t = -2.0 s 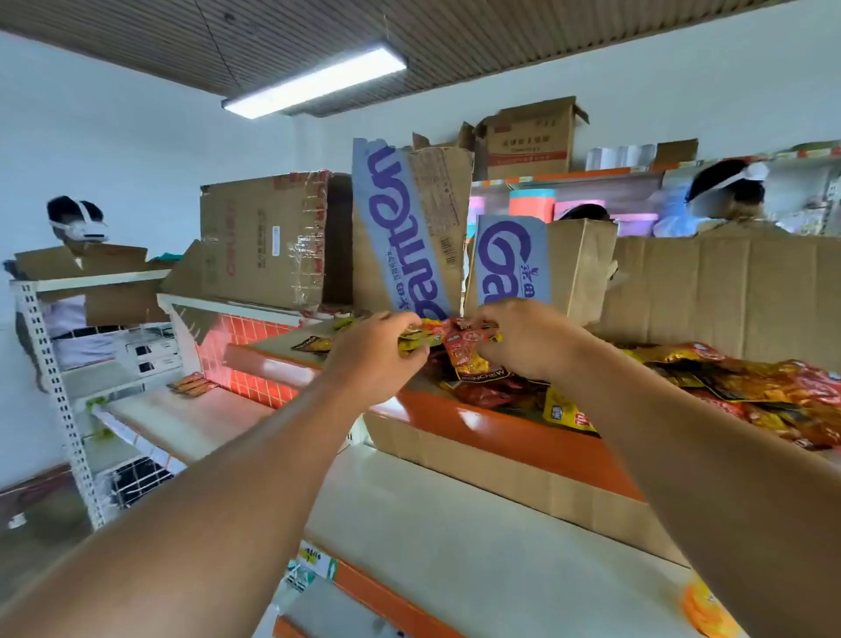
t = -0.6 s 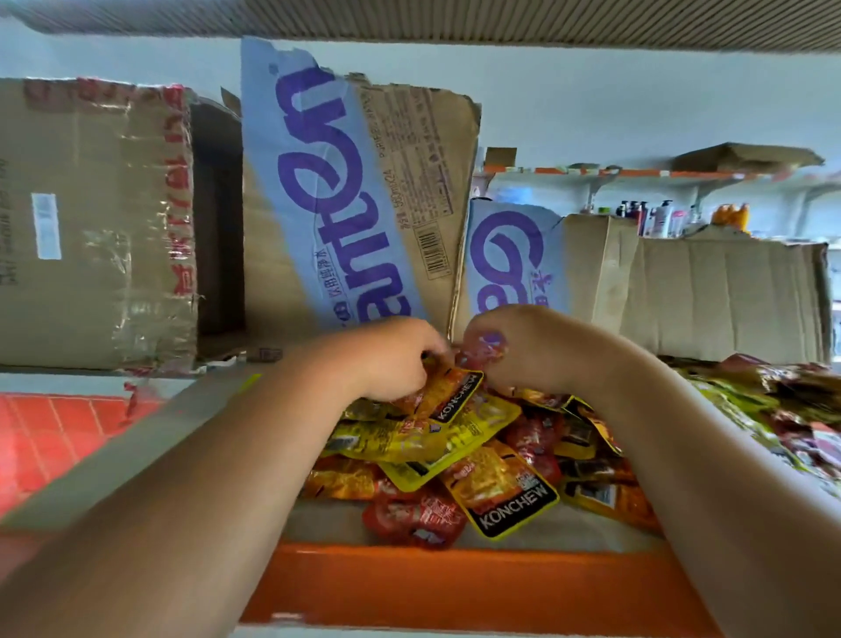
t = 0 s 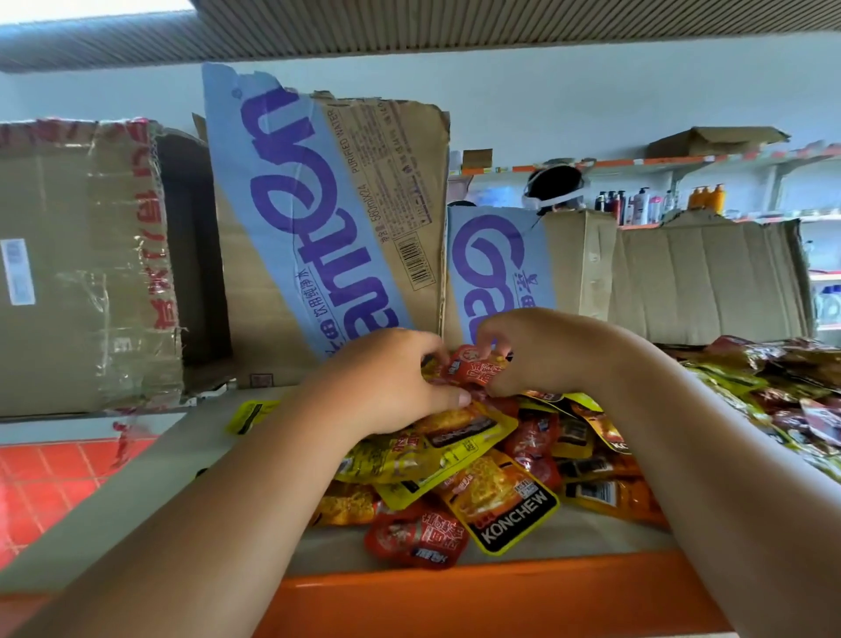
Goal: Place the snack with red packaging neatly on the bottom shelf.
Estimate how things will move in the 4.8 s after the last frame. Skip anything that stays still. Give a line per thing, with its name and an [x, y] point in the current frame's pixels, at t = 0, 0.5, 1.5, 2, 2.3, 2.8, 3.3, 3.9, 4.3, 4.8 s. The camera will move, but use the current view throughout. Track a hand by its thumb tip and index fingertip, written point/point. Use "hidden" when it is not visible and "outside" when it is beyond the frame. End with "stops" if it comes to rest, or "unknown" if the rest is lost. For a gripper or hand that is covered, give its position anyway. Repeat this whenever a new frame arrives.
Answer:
red snack packet: [453, 420] [434, 398] [366, 320] outside hidden outside outside outside outside outside
red snack packet: [476, 366] [479, 364] [430, 250] outside outside outside outside outside outside outside
left hand: [476, 392]/[453, 366] [467, 405]/[461, 374] [375, 364]/[349, 278] outside outside outside outside outside outside outside
right hand: [485, 390]/[475, 356] [483, 385]/[482, 352] [435, 307]/[451, 263] [16, 512]/[64, 434] outside outside outside outside outside outside

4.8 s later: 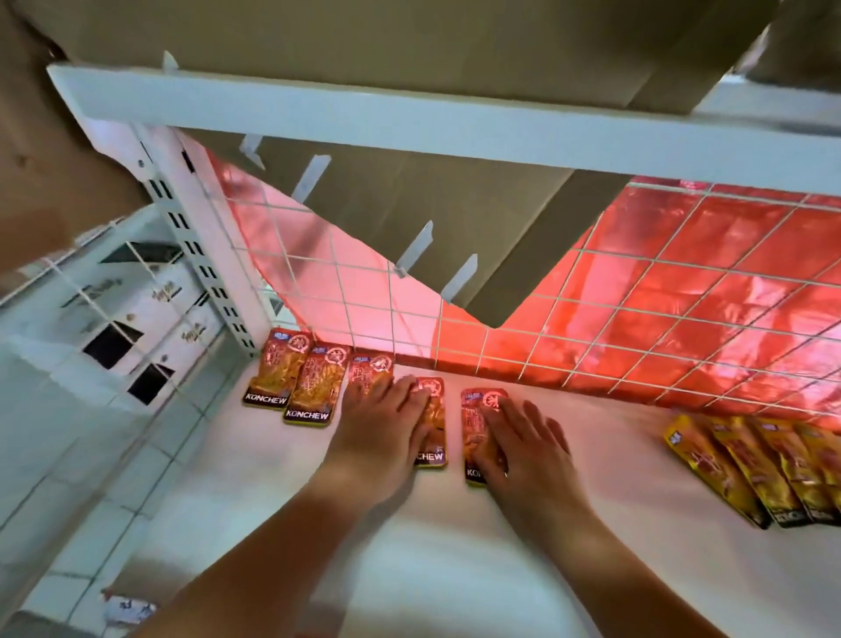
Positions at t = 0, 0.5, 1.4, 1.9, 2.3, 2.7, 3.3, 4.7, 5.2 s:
red snack packet: [430, 421] [416, 404] [411, 404] [411, 404] [412, 402] [413, 389] [410, 386] [385, 400] [385, 400]
red snack packet: [480, 431] [446, 399] [440, 401] [443, 401] [441, 397] [444, 400] [441, 394] [440, 412] [428, 410]
red snack packet: [369, 378] [368, 371] [367, 390] [366, 375] [366, 368] [361, 377] [362, 376] [355, 392] [346, 378]
red snack packet: [317, 384] [316, 382] [327, 369] [313, 376] [313, 376] [313, 376] [313, 376] [301, 390] [281, 384]
red snack packet: [277, 368] [277, 368] [277, 356] [275, 366] [275, 366] [275, 366] [275, 366] [266, 367] [259, 361]
left hand: [426, 417]/[421, 395] [406, 399]/[411, 377] [326, 388]/[334, 363] [390, 411]/[396, 363] [391, 407]/[401, 371] [421, 427]/[426, 385] [424, 434]/[429, 386] [322, 419]/[314, 369] [299, 408]/[292, 380]
right hand: [482, 446]/[482, 400] [441, 417]/[453, 388] [444, 416]/[458, 387] [445, 417]/[458, 385] [444, 416]/[457, 385] [447, 418]/[457, 387] [439, 418]/[454, 385] [440, 448]/[465, 399] [308, 443]/[318, 403]

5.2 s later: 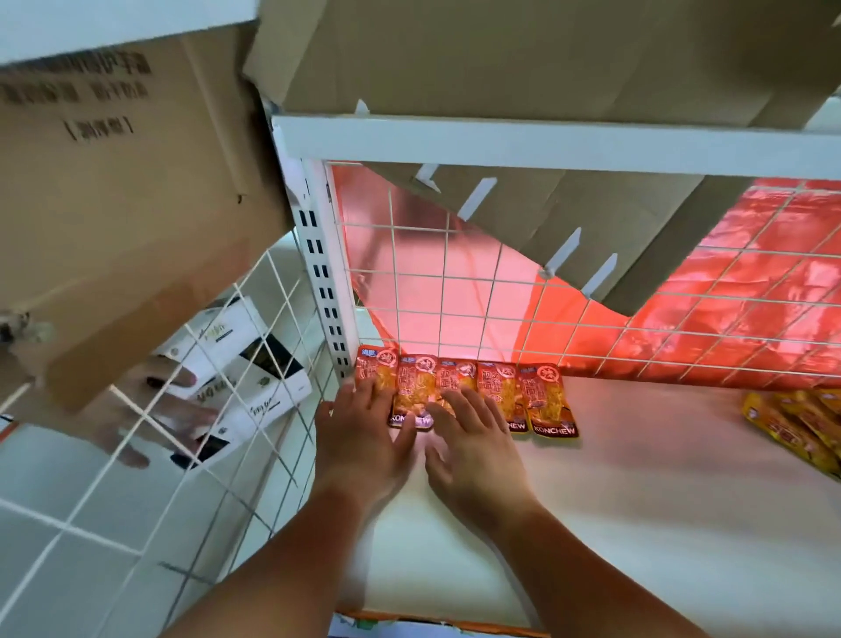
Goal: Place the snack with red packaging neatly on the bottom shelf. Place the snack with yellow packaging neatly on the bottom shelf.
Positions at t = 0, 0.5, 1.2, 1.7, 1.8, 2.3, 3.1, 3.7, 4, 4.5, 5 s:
red snack packet: [415, 389] [414, 391] [417, 390] [388, 385] stops
left hand: [410, 416]/[390, 393] [406, 412]/[385, 391] [427, 433]/[409, 383] [740, 438]/[718, 373] outside unknown
right hand: [430, 447]/[428, 410] [429, 445]/[428, 404] [434, 449]/[437, 408] [807, 440]/[821, 384] outside unknown

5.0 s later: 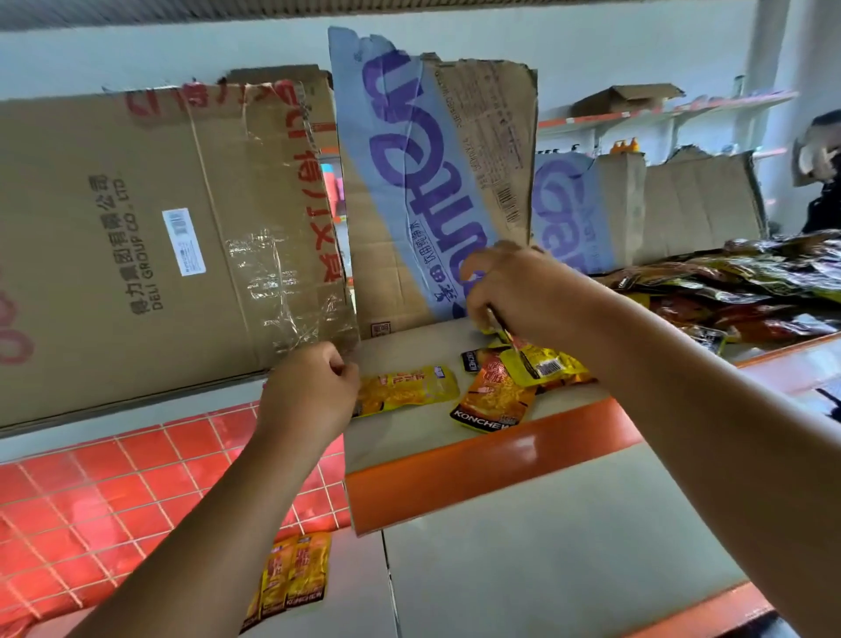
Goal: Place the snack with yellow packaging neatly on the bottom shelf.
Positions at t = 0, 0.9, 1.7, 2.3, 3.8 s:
yellow snack packet: [401, 389] [376, 370] outside outside outside
yellow snack packet: [528, 355] [429, 319] [133, 508] outside outside
yellow snack packet: [204, 611] [204, 611] [204, 611] [204, 611] [193, 597]
yellow snack packet: hidden hidden [224, 599] [224, 599] [233, 574]
left hand: [346, 361]/[341, 381] [380, 394]/[360, 370] outside/[3, 576] outside outside
right hand: [502, 312]/[475, 332] [440, 336]/[455, 319] [85, 569]/[103, 545] outside [162, 633]/[199, 589]

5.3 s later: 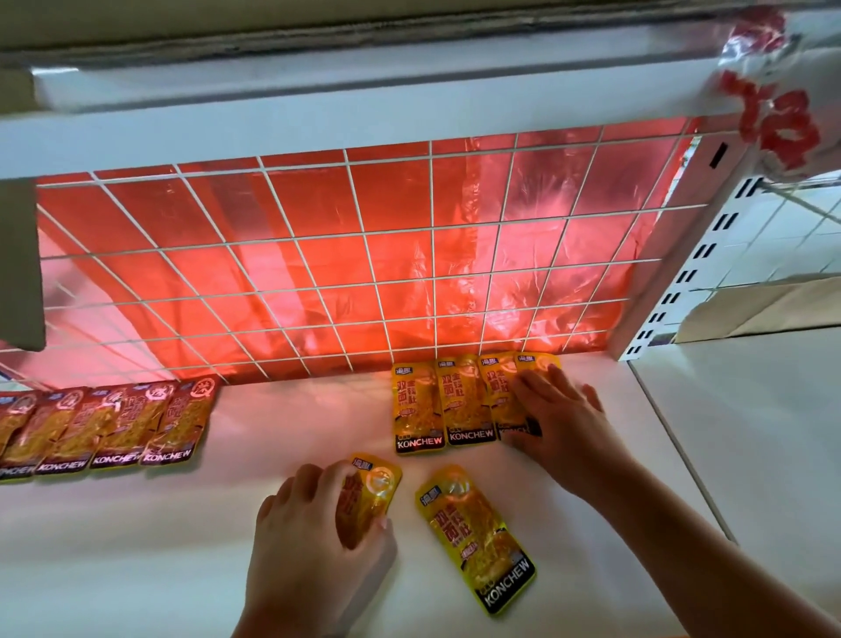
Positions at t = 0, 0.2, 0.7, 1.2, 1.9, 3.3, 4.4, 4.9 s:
yellow snack packet: [367, 497] [365, 497] [365, 496] [364, 496] [364, 497] [363, 498] [339, 488] [414, 403]
yellow snack packet: [474, 538] [474, 538] [474, 538] [474, 538] [474, 538] [591, 376] [604, 384] [604, 382]
yellow snack packet: [543, 375] [541, 375] [553, 381] [548, 380] [554, 371] [559, 389] stops
left hand: [386, 524]/[355, 480] [384, 524]/[355, 480] [380, 526]/[355, 478] [381, 525]/[355, 476] [380, 527]/[353, 481] [382, 523]/[352, 482] [353, 514]/[310, 472] [439, 411]/[385, 396]
right hand: [499, 430]/[511, 374] [501, 428]/[509, 373] [535, 426]/[531, 373] [521, 425]/[522, 373] [505, 435]/[501, 368] [579, 388]/[605, 372] [616, 407]/[626, 386] [611, 407]/[620, 387]

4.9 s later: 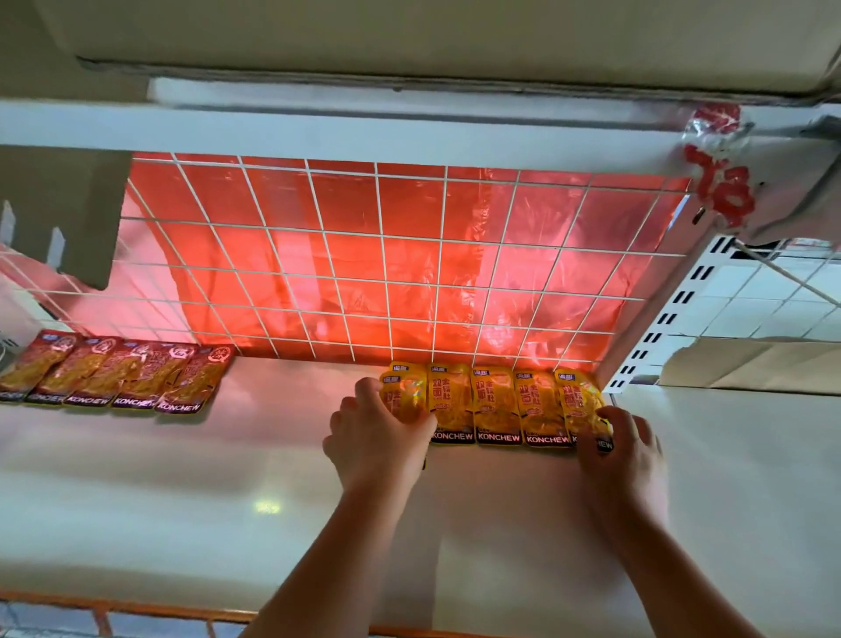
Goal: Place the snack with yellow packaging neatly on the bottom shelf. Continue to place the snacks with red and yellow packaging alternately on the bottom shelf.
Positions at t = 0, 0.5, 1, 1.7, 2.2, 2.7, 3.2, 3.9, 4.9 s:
left hand: [425, 407]/[379, 386] [431, 401]/[382, 382] [433, 403]/[385, 383] [468, 457]/[447, 403] outside unknown
right hand: [585, 432]/[598, 416] [582, 434]/[596, 419] [581, 435]/[595, 418] [540, 451]/[572, 409] outside unknown

